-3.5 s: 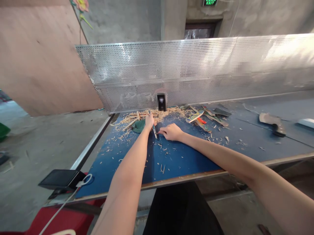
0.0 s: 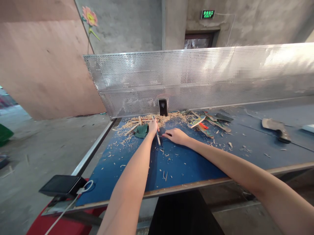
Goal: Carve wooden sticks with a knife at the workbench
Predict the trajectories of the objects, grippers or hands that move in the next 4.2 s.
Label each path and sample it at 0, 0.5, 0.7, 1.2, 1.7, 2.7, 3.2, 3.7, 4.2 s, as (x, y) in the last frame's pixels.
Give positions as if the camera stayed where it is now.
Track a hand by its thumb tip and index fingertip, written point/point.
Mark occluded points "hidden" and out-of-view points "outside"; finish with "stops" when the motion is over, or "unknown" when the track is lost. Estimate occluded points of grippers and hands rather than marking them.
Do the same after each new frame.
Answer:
right hand: (163, 135)/(165, 138) (163, 135)/(165, 138) (163, 135)/(165, 137) (163, 135)/(166, 138) (164, 135)/(166, 138) (162, 137)/(162, 136) (162, 137)/(163, 136) (162, 137)/(165, 137) (161, 141)/(165, 142)

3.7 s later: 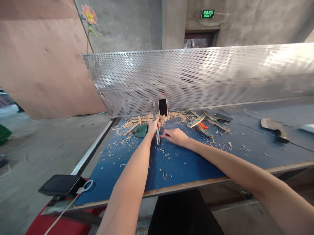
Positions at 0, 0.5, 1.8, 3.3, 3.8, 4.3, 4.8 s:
small carving knife: (164, 135) (163, 140) (164, 139) (164, 141) stops
right hand: (161, 137)/(165, 137) (160, 141)/(164, 142) (161, 141)/(167, 141) (161, 143)/(165, 143) (161, 143)/(166, 144) (161, 141)/(166, 142) (162, 144)/(166, 144)

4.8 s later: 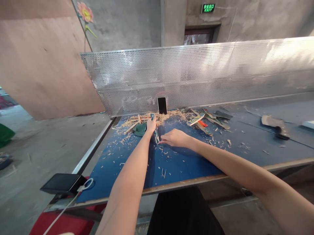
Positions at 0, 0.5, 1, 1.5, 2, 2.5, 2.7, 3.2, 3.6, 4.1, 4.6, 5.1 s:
small carving knife: (163, 142) (163, 141) (162, 141) (165, 141) (165, 139) (164, 138) (164, 139) (163, 137) stops
right hand: (161, 143)/(166, 143) (161, 141)/(165, 141) (161, 141)/(163, 141) (164, 142)/(167, 141) (162, 140)/(166, 140) (162, 140)/(165, 139) (162, 140)/(165, 140) (165, 139)/(161, 138) (164, 136)/(160, 136) (164, 137)/(160, 137) (164, 137)/(159, 136) (163, 136)/(163, 139)

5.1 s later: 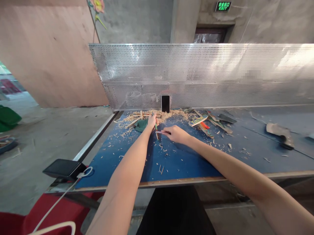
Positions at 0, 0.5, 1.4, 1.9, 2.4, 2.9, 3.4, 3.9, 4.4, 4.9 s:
small carving knife: (163, 132) (165, 132) (165, 129) (163, 139) (162, 132) (162, 131) (164, 139) (163, 132) (164, 132) (164, 135)

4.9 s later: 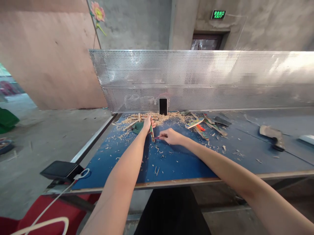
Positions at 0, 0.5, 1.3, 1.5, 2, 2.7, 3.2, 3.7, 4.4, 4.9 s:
painted wooden stick: (152, 129) (152, 129) (152, 129) (153, 129) (154, 130) (153, 130) (155, 131) (159, 133) stops
small carving knife: (161, 137) (160, 134) (162, 133) (163, 132) (161, 136) (160, 136) (160, 135) (164, 131) (163, 133) (162, 134)
left hand: (149, 112)/(152, 119) (149, 111)/(152, 119) (153, 112)/(152, 118) (153, 113)/(152, 118) (157, 115)/(154, 118) (157, 113)/(153, 120) (153, 112)/(154, 119) (156, 114)/(157, 118) (161, 114)/(156, 119) (161, 116)/(156, 120)
right hand: (160, 138)/(159, 141) (160, 137)/(160, 140) (162, 135)/(160, 136) (162, 134)/(161, 135) (159, 137)/(160, 138) (159, 137)/(161, 137) (160, 135)/(162, 136) (163, 132)/(165, 134) (162, 132)/(163, 134) (162, 134)/(163, 137)

